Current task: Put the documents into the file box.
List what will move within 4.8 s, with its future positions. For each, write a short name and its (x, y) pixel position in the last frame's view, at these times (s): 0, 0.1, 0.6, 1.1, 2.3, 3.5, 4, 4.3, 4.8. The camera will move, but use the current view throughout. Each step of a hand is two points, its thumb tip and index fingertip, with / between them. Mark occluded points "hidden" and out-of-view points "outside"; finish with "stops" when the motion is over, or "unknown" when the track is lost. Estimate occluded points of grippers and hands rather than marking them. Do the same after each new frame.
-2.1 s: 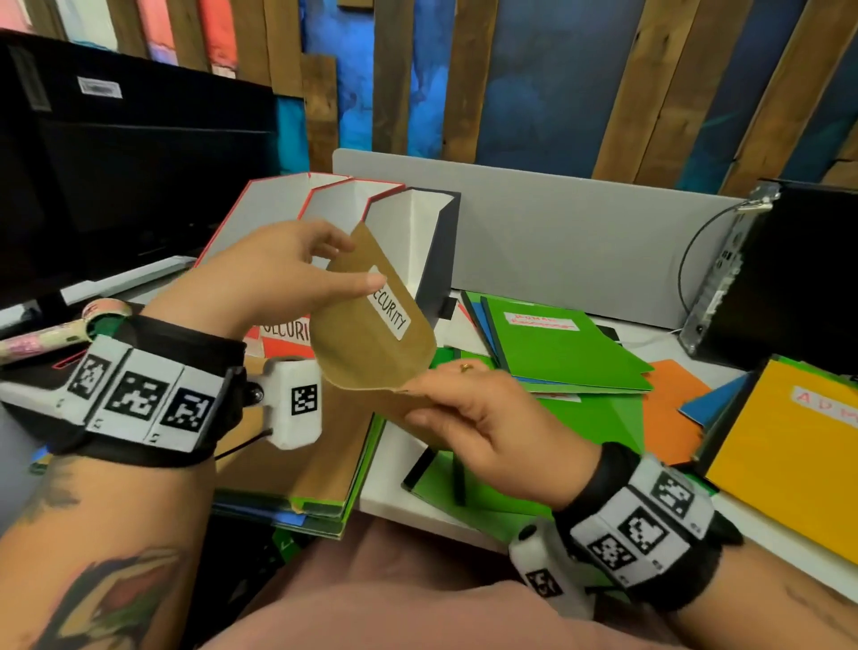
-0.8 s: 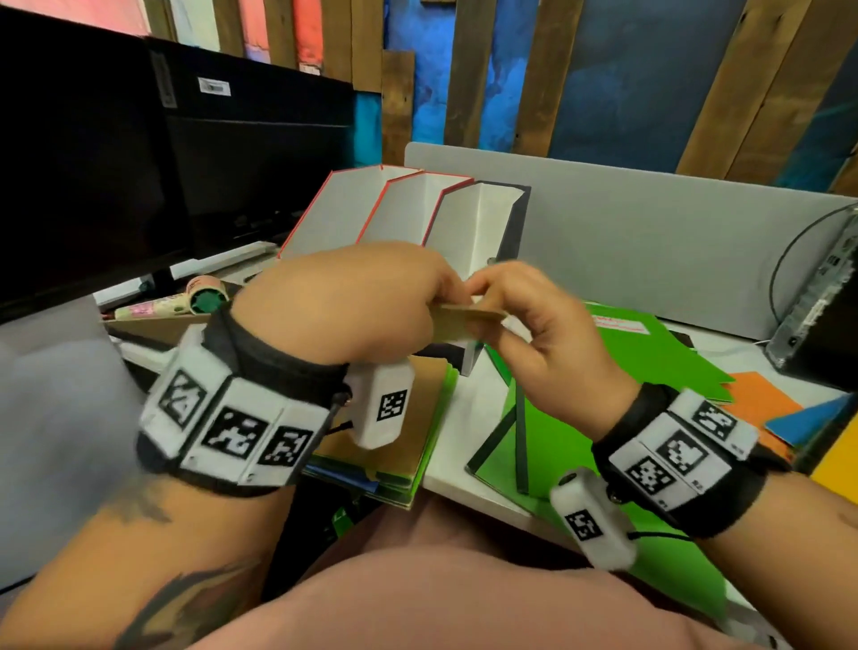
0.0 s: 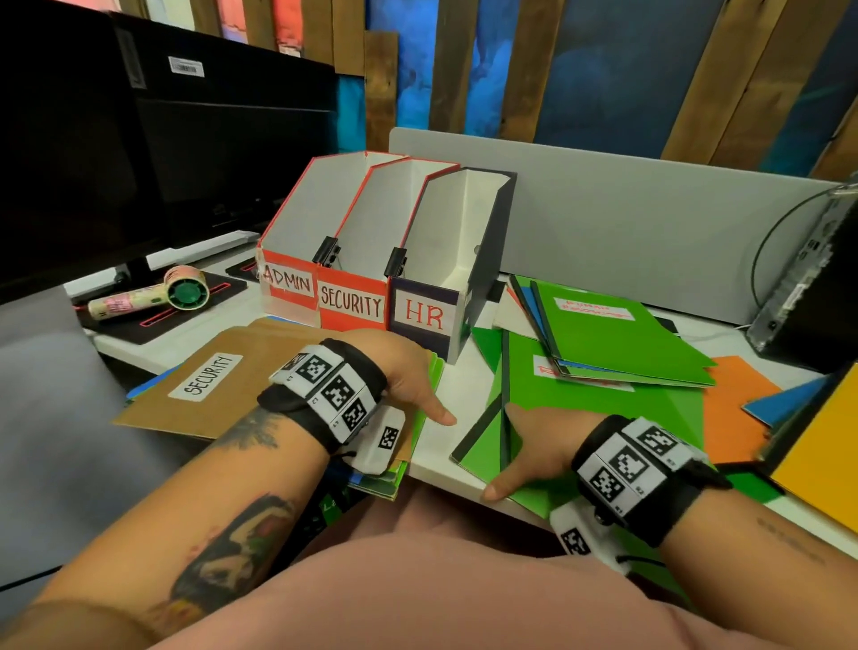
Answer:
light green Human Resources folder: (603, 409) (606, 414) (603, 421) (507, 399) (632, 345) (712, 347) stops
green folder labeled ADMIN: (480, 449) (480, 449) (480, 449) (480, 449) (594, 456) (587, 332) (626, 221) (618, 317) (569, 412)
left hand: (464, 425)/(414, 399) (497, 408)/(461, 379) (520, 380)/(493, 402) (473, 346)/(487, 332) (534, 415)/(493, 398) (441, 188)/(446, 266) (353, 131)/(465, 190) (464, 243)/(451, 235) (491, 326)/(465, 312)
right hand: (484, 498)/(508, 416) (490, 502)/(500, 410) (487, 482)/(484, 440) (474, 394)/(490, 370) (670, 390)/(680, 376) (640, 386)/(611, 379) (762, 303)/(708, 276) (713, 340)/(750, 290) (650, 391)/(669, 351)

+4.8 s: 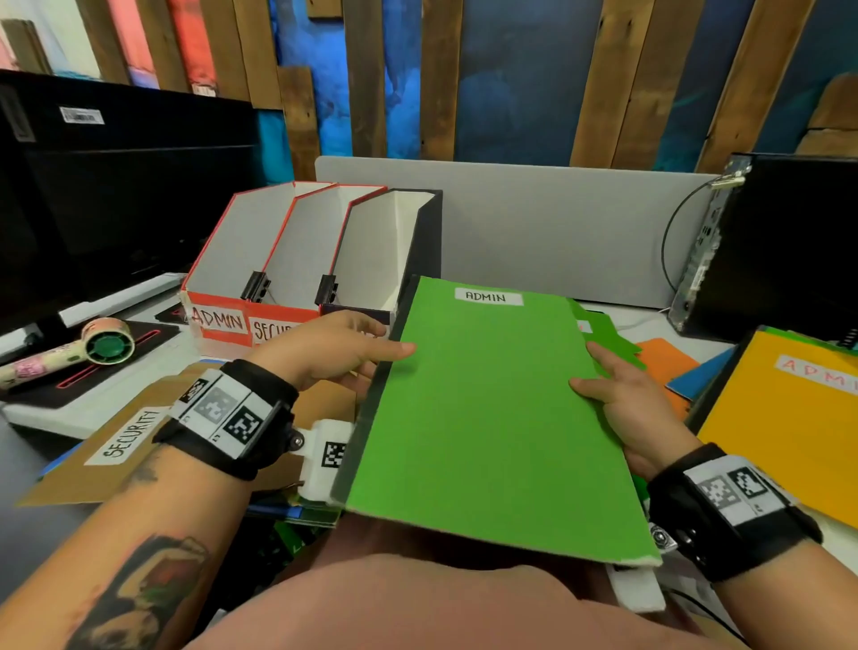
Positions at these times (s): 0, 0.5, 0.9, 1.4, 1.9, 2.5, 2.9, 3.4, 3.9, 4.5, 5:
green folder labeled ADMIN: (496, 415) (492, 403) (470, 357) (541, 303) (732, 384) outside outside stops
orange Security Book folder: (665, 369) (665, 369) (665, 369) (665, 369) (665, 369) (665, 369) (665, 369) (665, 369) (625, 406) (602, 437) (560, 475)
green folder labeled SECURITY: (523, 457) (523, 457) (523, 457) (523, 457) (523, 457) (523, 457) (507, 440) (444, 387) (489, 413) (492, 414) (497, 429)
left hand: (412, 344)/(392, 332) (405, 350)/(403, 350) (392, 297)/(382, 294) (443, 344)/(434, 315) (609, 405)/(587, 382) (683, 431)/(652, 431) (626, 464)/(601, 401) (556, 441)/(565, 419) (560, 413)/(572, 342) (562, 415)/(545, 372) (571, 441)/(568, 403)
right hand: (572, 384)/(587, 344) (566, 385)/(572, 369) (543, 410)/(519, 407) (569, 374)/(580, 359) (733, 451)/(793, 445) (723, 479)/(754, 439) (669, 452)/(672, 422) (604, 463)/(598, 434) (586, 467)/(578, 465) (641, 489)/(610, 482) (663, 426)/(655, 426)

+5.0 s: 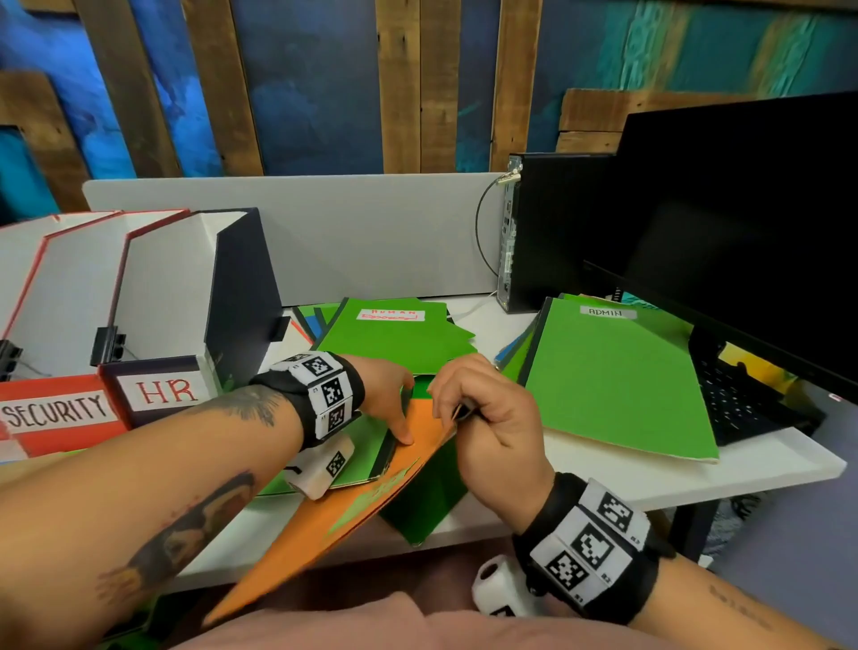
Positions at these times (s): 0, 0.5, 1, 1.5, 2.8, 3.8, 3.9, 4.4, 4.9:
orange Security Book folder: (355, 499) (464, 420) (472, 264) (296, 280) (101, 526) outside stops
green folder labeled SECURITY: (349, 449) (313, 464) (313, 464) (313, 464) (313, 464) (313, 464) (316, 435) (329, 426) (340, 420)
left hand: (414, 441)/(410, 404) (515, 336)/(533, 322) (364, 184)/(378, 224) (162, 239)/(163, 239) (108, 506)/(43, 479) (257, 425)/(263, 419) (297, 451)/(297, 433) (408, 529)/(380, 452) (415, 475)/(401, 448)
right hand: (460, 413)/(443, 419) (506, 296)/(510, 291) (570, 301)/(478, 293) (362, 371)/(357, 344) (155, 458)/(105, 410) (199, 534)/(205, 491) (284, 506)/(294, 457) (378, 486)/(406, 425) (414, 403)/(413, 416)

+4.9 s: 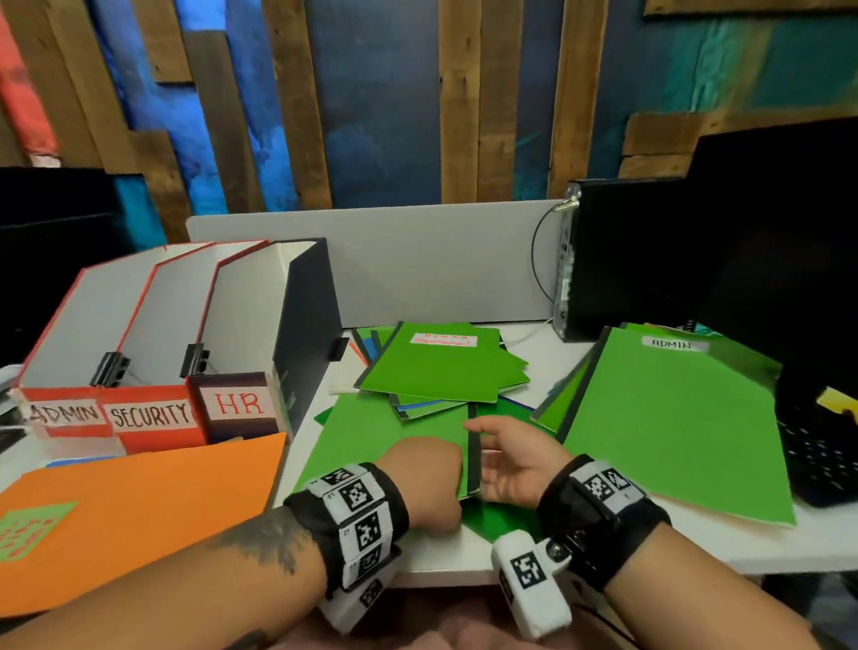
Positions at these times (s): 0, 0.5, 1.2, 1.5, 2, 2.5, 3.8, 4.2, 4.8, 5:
green folder labeled SECURITY: (389, 442) (463, 372) (449, 335) (500, 307) (460, 380) (413, 492) (153, 477) (85, 556) (63, 529) (63, 529)
dark green Human Resources folder: (499, 509) (499, 509) (499, 509) (499, 509) (499, 509) (499, 509) (499, 509) (499, 509) (499, 509) (365, 482)
left hand: (460, 505)/(447, 476) (477, 319)/(488, 323) (468, 200)/(504, 165) (502, 139)/(493, 128) (435, 306)/(412, 289) (397, 411)/(361, 390) (199, 347)/(165, 341) (247, 454)/(213, 460) (360, 409)/(336, 425) (425, 417)/(387, 426)
right hand: (461, 431)/(461, 444) (471, 419)/(490, 353) (389, 464)/(501, 351) (494, 366)/(489, 351) (522, 344)/(565, 352) (449, 521)/(505, 514) (265, 449)/(264, 435) (250, 504)/(272, 475) (411, 499)/(444, 447) (433, 533)/(490, 458)

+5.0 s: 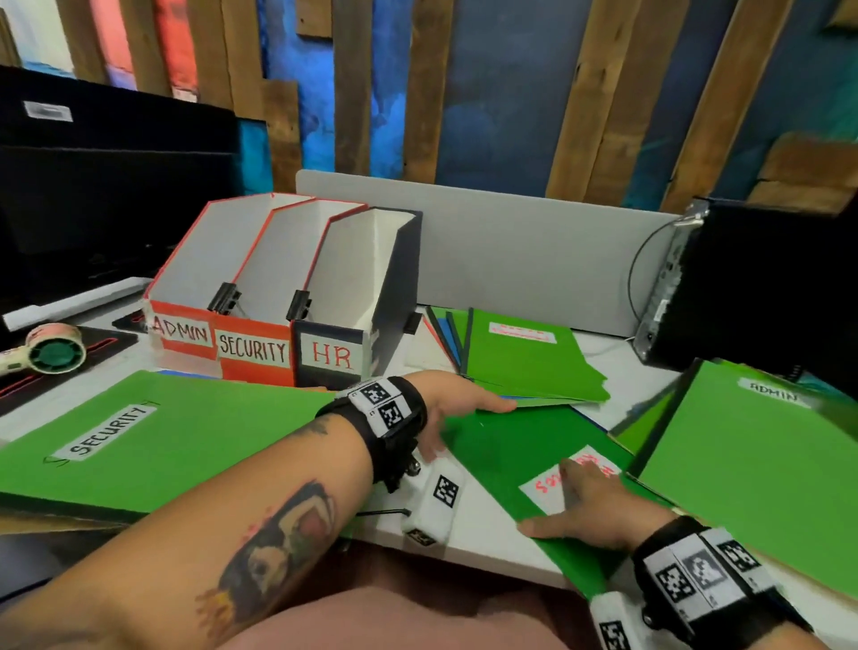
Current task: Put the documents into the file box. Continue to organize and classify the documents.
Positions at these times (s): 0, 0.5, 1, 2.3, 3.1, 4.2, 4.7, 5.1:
light green Human Resources folder: (523, 359) (523, 359) (523, 359) (523, 359) (523, 359) (523, 359) (516, 340) (501, 336)
dark green Human Resources folder: (536, 462) (538, 453) (527, 413) (672, 234) (541, 349) (594, 404) (597, 398) (602, 362)
stack of green and blue folders: (512, 363) (512, 363) (512, 363) hidden hidden (492, 342) (493, 338) (482, 334)
left hand: (522, 408)/(472, 409) (506, 409)/(481, 423) (497, 409)/(507, 410) (485, 214)/(525, 261) (528, 323)/(504, 325) (493, 347)/(471, 354) (499, 358)/(493, 368) (484, 357)/(485, 352)
right hand: (512, 523)/(565, 464) (505, 532)/(556, 461) (562, 407)/(559, 452) (652, 358)/(649, 357) (598, 427)/(640, 401) (650, 445)/(669, 437) (665, 444)/(673, 434) (676, 401)/(697, 380)

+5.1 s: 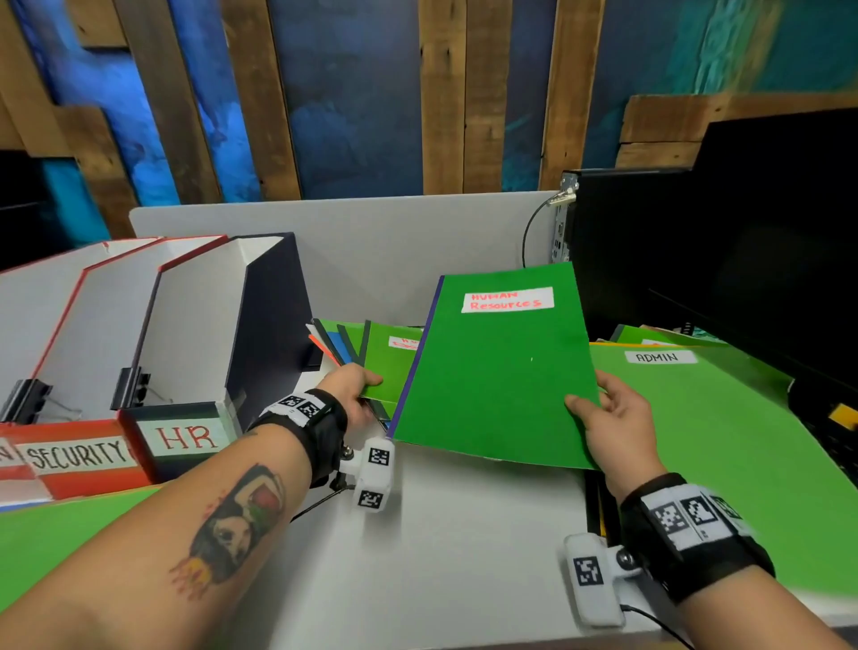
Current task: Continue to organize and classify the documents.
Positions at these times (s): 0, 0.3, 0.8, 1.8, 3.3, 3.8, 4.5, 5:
light green Human Resources folder: (393, 362) (419, 356) (475, 326) (482, 346) (438, 410) (453, 408) (465, 403) (464, 390)
dark green Human Resources folder: (499, 369) (604, 242) (569, 141) (423, 105) (341, 170) (354, 160) (357, 197) (358, 202)
stack of green and blue folders: (371, 365) (401, 366) (460, 327) (466, 339) (438, 381) (445, 387) (454, 387) (459, 371)
green folder labeled H.R: hidden hidden (403, 157) (467, 172) (518, 197) (541, 210) (669, 165) outside
left hand: (380, 389)/(382, 381) (365, 377)/(358, 369) (366, 367)/(369, 338) (407, 375)/(377, 302) (415, 312)/(352, 264) (430, 324)/(343, 235) (440, 317)/(385, 262) (421, 319)/(390, 285)
right hand: (575, 397)/(592, 367) (632, 350)/(659, 309) (586, 362)/(594, 323) (552, 351)/(581, 299) (329, 214)/(402, 160) (409, 197)/(478, 170) (451, 166)/(524, 103) (573, 126)/(565, 103)

